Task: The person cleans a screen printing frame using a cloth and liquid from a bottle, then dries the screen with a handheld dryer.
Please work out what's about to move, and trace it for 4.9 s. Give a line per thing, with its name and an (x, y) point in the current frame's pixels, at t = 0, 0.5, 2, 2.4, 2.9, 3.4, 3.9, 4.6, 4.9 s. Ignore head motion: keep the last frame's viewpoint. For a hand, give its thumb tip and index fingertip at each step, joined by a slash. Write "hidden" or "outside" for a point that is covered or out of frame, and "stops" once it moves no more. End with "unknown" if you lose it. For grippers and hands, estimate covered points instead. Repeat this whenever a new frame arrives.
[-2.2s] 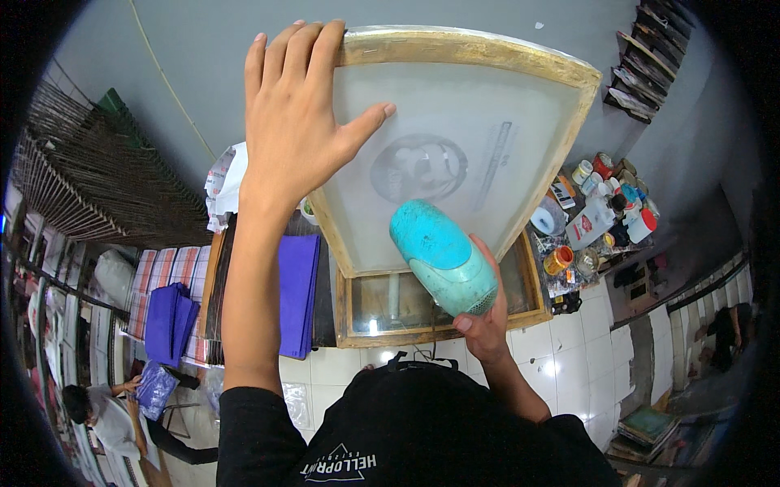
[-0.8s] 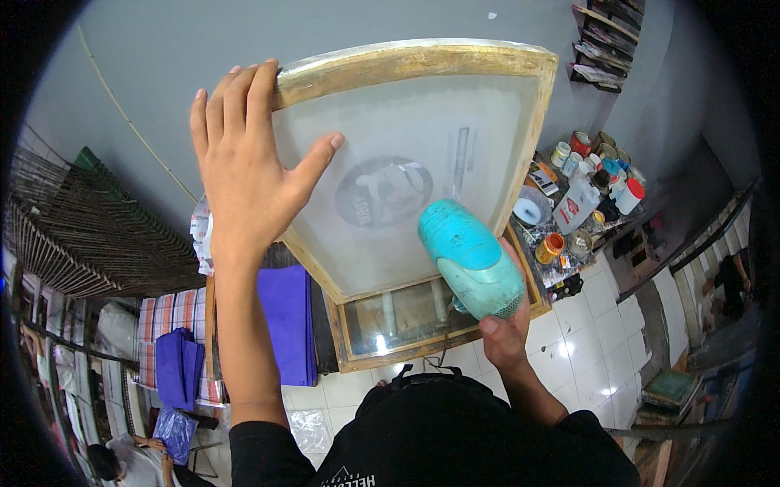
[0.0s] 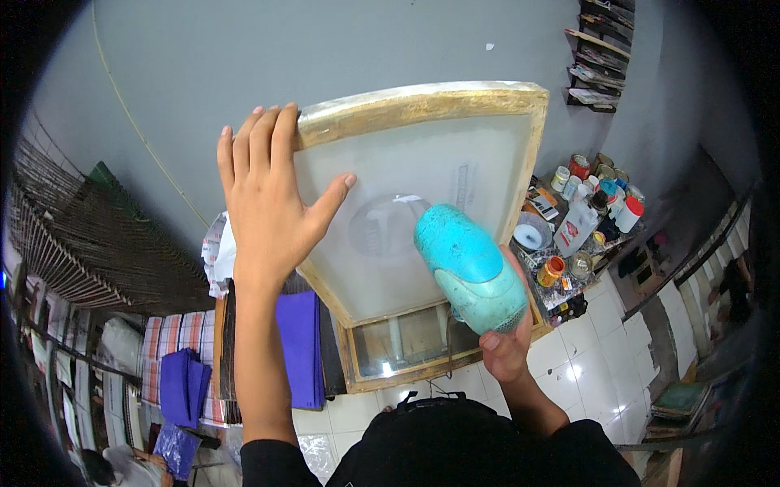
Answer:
turquoise hair dryer: (470, 268) (500, 258) (514, 277) (504, 291) (495, 297) (474, 300) (438, 305) (420, 299) (419, 296)
right hand: (485, 337)/(504, 249) (516, 324)/(530, 246) (525, 328)/(538, 267) (511, 339)/(529, 280) (503, 344)/(520, 283) (483, 350)/(500, 284) (450, 361)/(464, 284) (432, 362)/(450, 273) (434, 360)/(452, 268)

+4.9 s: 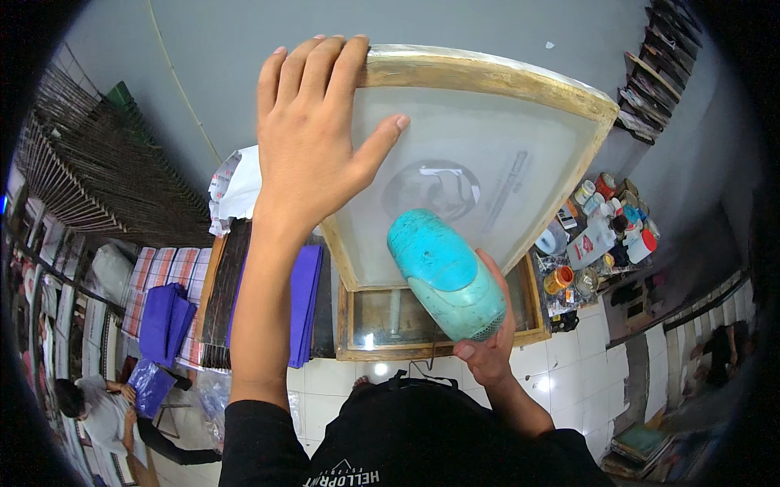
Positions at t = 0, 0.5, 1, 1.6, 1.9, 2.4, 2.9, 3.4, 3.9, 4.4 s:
turquoise hair dryer: (446, 275) (461, 267) (507, 257) (481, 264) (448, 273) (449, 281) (448, 284) (446, 284) (449, 282) (454, 281)
right hand: (452, 347)/(483, 254) (467, 344)/(497, 248) (520, 332)/(538, 253) (495, 339)/(518, 250) (458, 343)/(484, 253) (454, 346)/(481, 263) (457, 347)/(481, 265) (453, 349)/(478, 265) (454, 348)/(483, 263) (462, 349)/(490, 260)

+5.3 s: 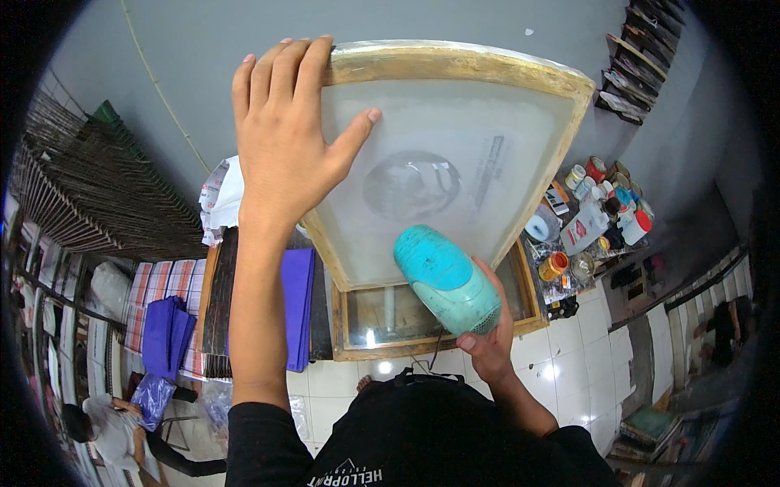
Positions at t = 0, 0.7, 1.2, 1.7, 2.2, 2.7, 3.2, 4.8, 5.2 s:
turquoise hair dryer: (447, 280) (480, 275) (454, 278) (440, 275) (438, 274) stops
right hand: (456, 338)/(478, 261) (487, 327)/(507, 261) (464, 333)/(481, 260) (454, 331)/(470, 256) (453, 329)/(466, 253) stops

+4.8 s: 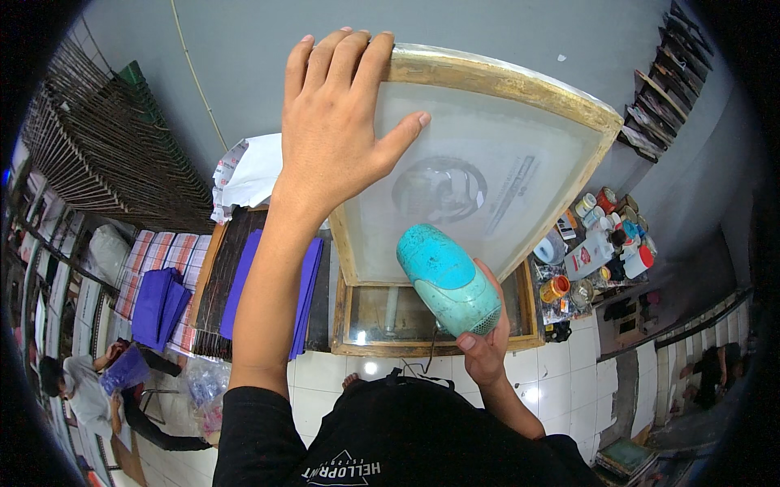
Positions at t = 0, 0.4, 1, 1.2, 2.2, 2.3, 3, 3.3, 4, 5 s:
turquoise hair dryer: (448, 280) (449, 280) (448, 279) (447, 279) (445, 280) (444, 281) (444, 281) (446, 284) (448, 289) (516, 298)
wooden screen printing frame: (456, 167) (457, 167) (456, 166) (456, 166) (458, 165) (459, 165) (461, 167) (463, 168) (464, 171) (482, 179)

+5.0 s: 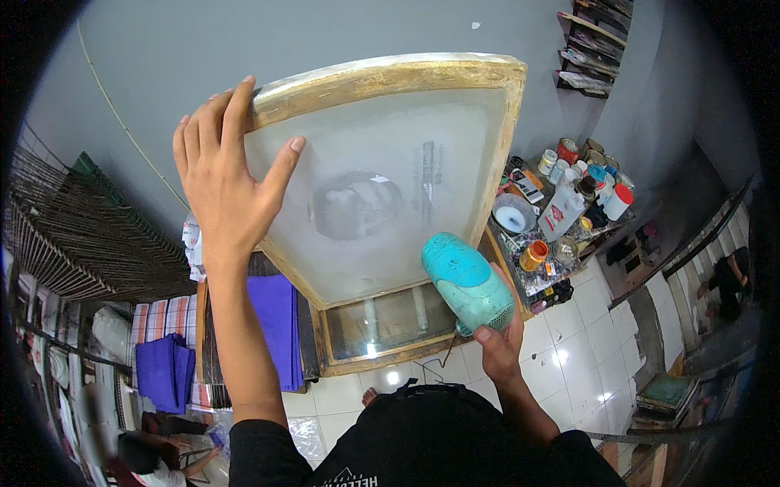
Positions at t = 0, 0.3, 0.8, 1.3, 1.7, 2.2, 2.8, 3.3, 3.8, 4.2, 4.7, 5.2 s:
turquoise hair dryer: (468, 284) (484, 281) (495, 277) (512, 248) (513, 229) (512, 236) (484, 264) (479, 266) (474, 268) stops
left hand: (295, 140)/(254, 80) (280, 116)/(247, 91) (305, 67)/(269, 91) (325, 51)/(275, 102) (307, 55)/(290, 83) (308, 51)/(274, 96) (288, 61)/(287, 52) (311, 42)/(265, 105) (311, 42)/(265, 107) (311, 43)/(265, 106) (303, 50)/(266, 93) (304, 51)/(266, 89)
right hand: (476, 331)/(493, 267) (494, 325)/(507, 266) (516, 324)/(516, 259) (541, 305)/(542, 232) (549, 286)/(546, 218) (544, 292)/(539, 223) (503, 305)/(507, 247) (500, 308)/(502, 247) (490, 313)/(499, 249) stops

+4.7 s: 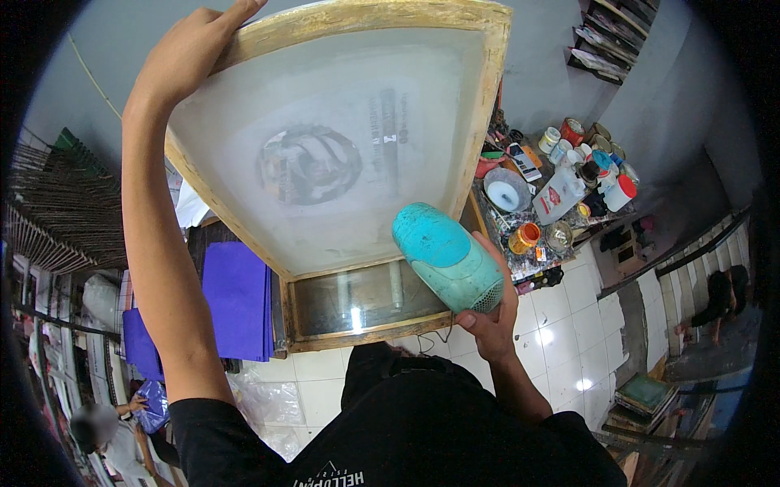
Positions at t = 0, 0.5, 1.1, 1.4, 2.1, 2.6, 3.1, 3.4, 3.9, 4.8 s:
left hand: (259, 4)/(225, 54) (258, 5)/(225, 50) (258, 4)/(230, 47) (262, 5)/(228, 50) (261, 2)/(228, 50) (265, 4)/(238, 48) (260, 5)/(232, 41) (262, 8)/(242, 30) (258, 1)/(232, 41) (257, 2)/(231, 42)

